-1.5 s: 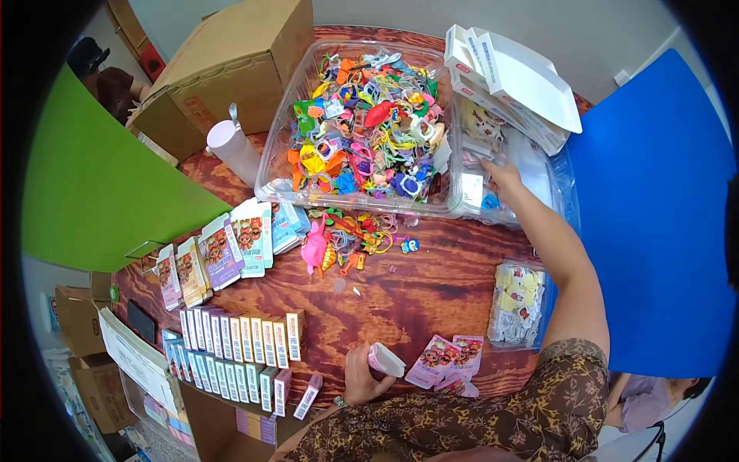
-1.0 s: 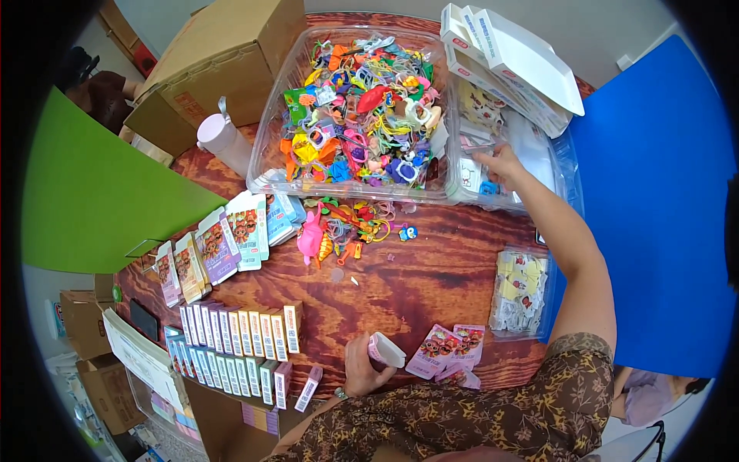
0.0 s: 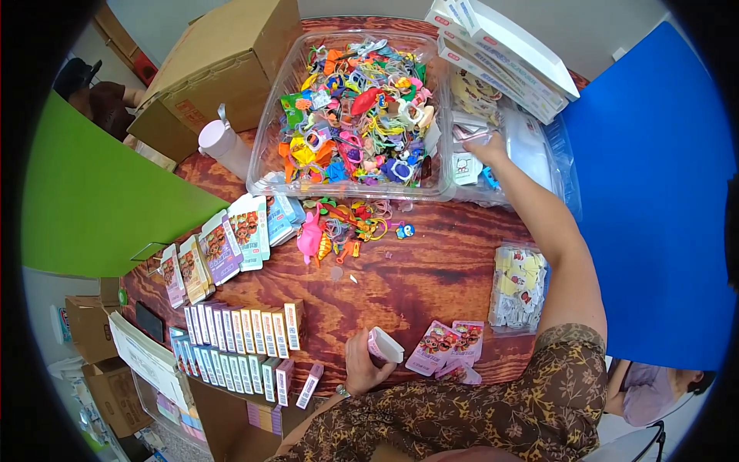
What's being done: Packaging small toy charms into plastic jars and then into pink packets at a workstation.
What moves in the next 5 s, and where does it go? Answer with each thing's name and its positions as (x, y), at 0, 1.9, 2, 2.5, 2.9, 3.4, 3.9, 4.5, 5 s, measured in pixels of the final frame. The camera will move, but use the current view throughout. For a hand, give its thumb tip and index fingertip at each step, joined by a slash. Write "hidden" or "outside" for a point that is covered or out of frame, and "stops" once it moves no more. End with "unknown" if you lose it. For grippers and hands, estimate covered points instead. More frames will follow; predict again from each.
pink printed packet box: (385, 346) (385, 333) stops
bunch of pink and grey cards: (471, 132) (438, 219) (433, 228) stops
small blue plastic piece: (488, 178) (488, 178) (488, 178) (425, 288) (550, 156) (524, 142) stops
bunch of white cartoon cards: (465, 169) (465, 169) (465, 169) (465, 169) (465, 169) (465, 169) (462, 161) (470, 163) (492, 130)
right hand: (459, 145)/(485, 133) (450, 243)/(462, 216) (450, 265)/(446, 246) (436, 307)/(429, 286) (552, 166)/(562, 146) (460, 171)/(467, 147) (456, 178)/(464, 147) (467, 172)/(465, 148) (492, 123)/(497, 106)

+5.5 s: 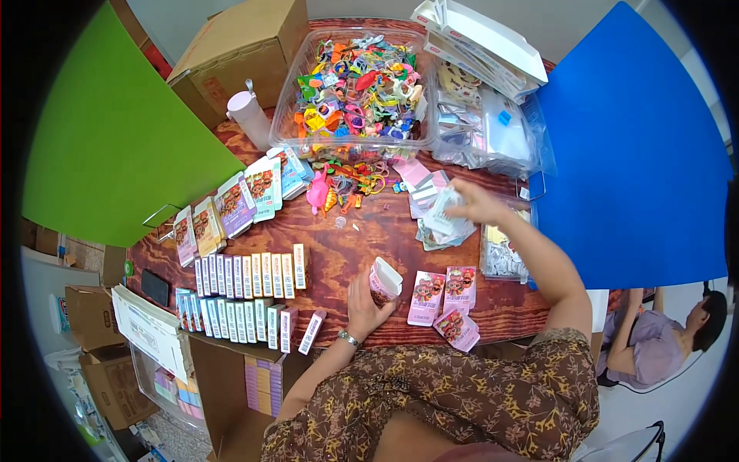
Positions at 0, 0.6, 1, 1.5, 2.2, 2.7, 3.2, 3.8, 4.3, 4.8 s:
pink printed packet box: (385, 281) (383, 289) (396, 285) (411, 251) (395, 262) (397, 263) (400, 264) (407, 272) (407, 270) (407, 264)
bunch of white cartoon cards: (443, 215) (427, 223) stops
bunch of blue cards: (457, 117) (452, 118) (477, 105) (446, 235) (452, 243) stops
left hand: (393, 298)/(367, 267) (391, 304)/(366, 271) (406, 303)/(382, 264) (425, 275)/(404, 235) (413, 284)/(385, 246) (414, 285)/(387, 245) (414, 285)/(387, 246) (415, 291)/(394, 252) (415, 290)/(393, 251) (417, 285)/(392, 247)
right hand: (446, 211)/(440, 188) (450, 153)/(435, 132) (475, 118)/(471, 105) (450, 214)/(442, 198) (458, 150)/(451, 145) (458, 158)/(452, 158) (456, 161)/(450, 165) (455, 164)/(449, 169) (458, 158)/(452, 161) (461, 151)/(453, 147)

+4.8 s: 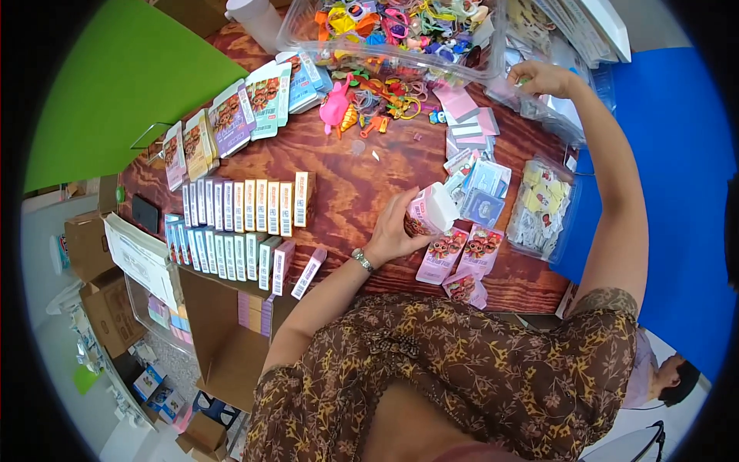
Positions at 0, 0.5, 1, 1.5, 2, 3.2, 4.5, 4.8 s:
pink printed packet box: (430, 211) (422, 218) (405, 229) (395, 244) (396, 250) (389, 219) (386, 236) (393, 246)
small green charm in clear wrapper: (522, 81) (534, 126) (458, 205) (489, 183) hidden hidden hidden hidden
pale blue printed card: (490, 179) (490, 179) (490, 179) (490, 179) (490, 179) (419, 227) (395, 223) hidden
left hand: (435, 237)/(417, 188) (433, 238)/(406, 203) (415, 250)/(387, 222) (406, 264)/(375, 237) (409, 270)/(380, 247) (406, 238)/(371, 212) (395, 253)/(367, 225) (407, 263)/(378, 229)
right hand: (520, 98)/(511, 90) (523, 132)/(514, 114) (454, 202)/(448, 192) (478, 187)/(475, 169) (483, 172)/(486, 142) (447, 211)/(451, 202) (405, 221)/(405, 218) (391, 236)/(387, 220)

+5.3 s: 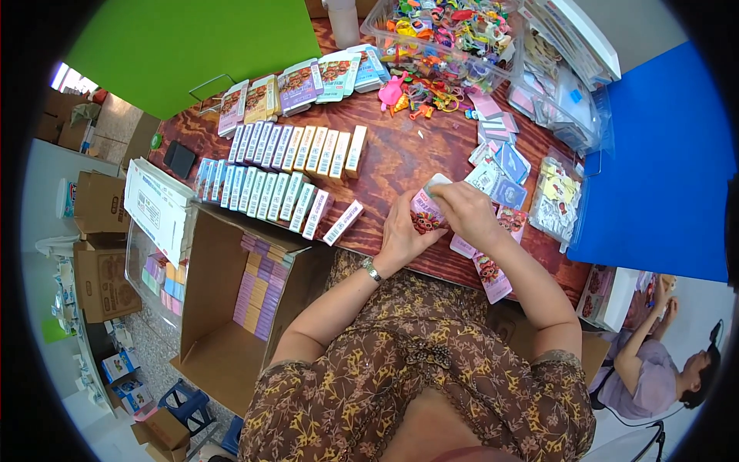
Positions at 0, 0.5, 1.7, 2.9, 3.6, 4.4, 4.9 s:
pink printed packet box: (428, 206) (425, 201) (419, 189) (430, 194) (420, 203) (415, 211) (413, 209)
left hand: (441, 230)/(418, 190) (430, 222)/(408, 185) (436, 210)/(408, 175) (436, 215)/(412, 173) (432, 224)/(410, 192) (430, 226)/(400, 189) (428, 227)/(401, 184)
right hand: (437, 202)/(431, 185) (428, 114)/(429, 105) (430, 175)/(422, 165) (474, 183)/(477, 177) (437, 210)/(436, 199) (428, 214)/(424, 202) (427, 218)/(415, 208)

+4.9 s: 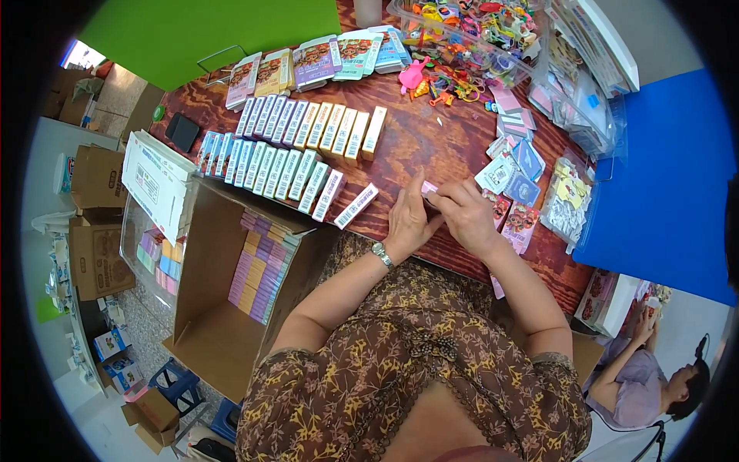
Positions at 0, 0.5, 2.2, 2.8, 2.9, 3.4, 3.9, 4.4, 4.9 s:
pink printed packet box: (431, 196) (437, 195) (356, 203) stops
pink printed packet box: (498, 209) (498, 209) (476, 211) (443, 191) (444, 194) (432, 178) stops
pale green cartoon card: (495, 176) (495, 176) (495, 176) (489, 178) (488, 177) (484, 155) (452, 170) (432, 181) (436, 181)
left hand: (441, 216)/(419, 169) (442, 209)/(424, 163) (414, 224)/(425, 198) (448, 209)/(430, 171) (451, 213)/(430, 178) (443, 201)/(413, 167) (441, 199)/(415, 159) (440, 202)/(417, 163) (441, 204)/(420, 164)
right hand: (444, 207)/(432, 195) (450, 205)/(447, 184) (482, 217)/(487, 179) (488, 178)/(503, 157) (487, 182)/(503, 159) (508, 152)/(508, 142) (471, 165)/(470, 154) (467, 118)/(465, 110) (486, 84)/(489, 80)

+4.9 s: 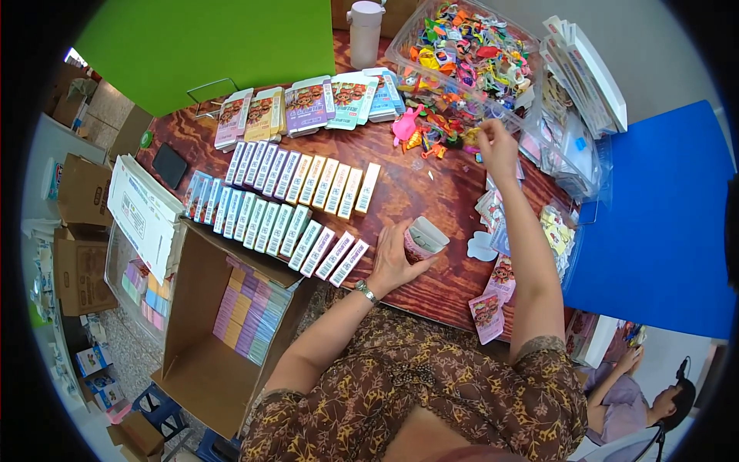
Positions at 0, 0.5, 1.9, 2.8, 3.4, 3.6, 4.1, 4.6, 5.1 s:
yellow ring charm: (473, 143) (465, 174) (423, 230) (421, 242) stops
left hand: (430, 257)/(411, 219) (432, 257)/(413, 218) (425, 250)/(400, 209) (434, 257)/(414, 216) stops
right hand: (479, 134)/(482, 129) (472, 163)/(471, 159) (431, 234)/(429, 221) (542, 236)/(548, 233) (556, 238)/(559, 239) (564, 236)/(568, 235) (529, 251)/(535, 243) stops

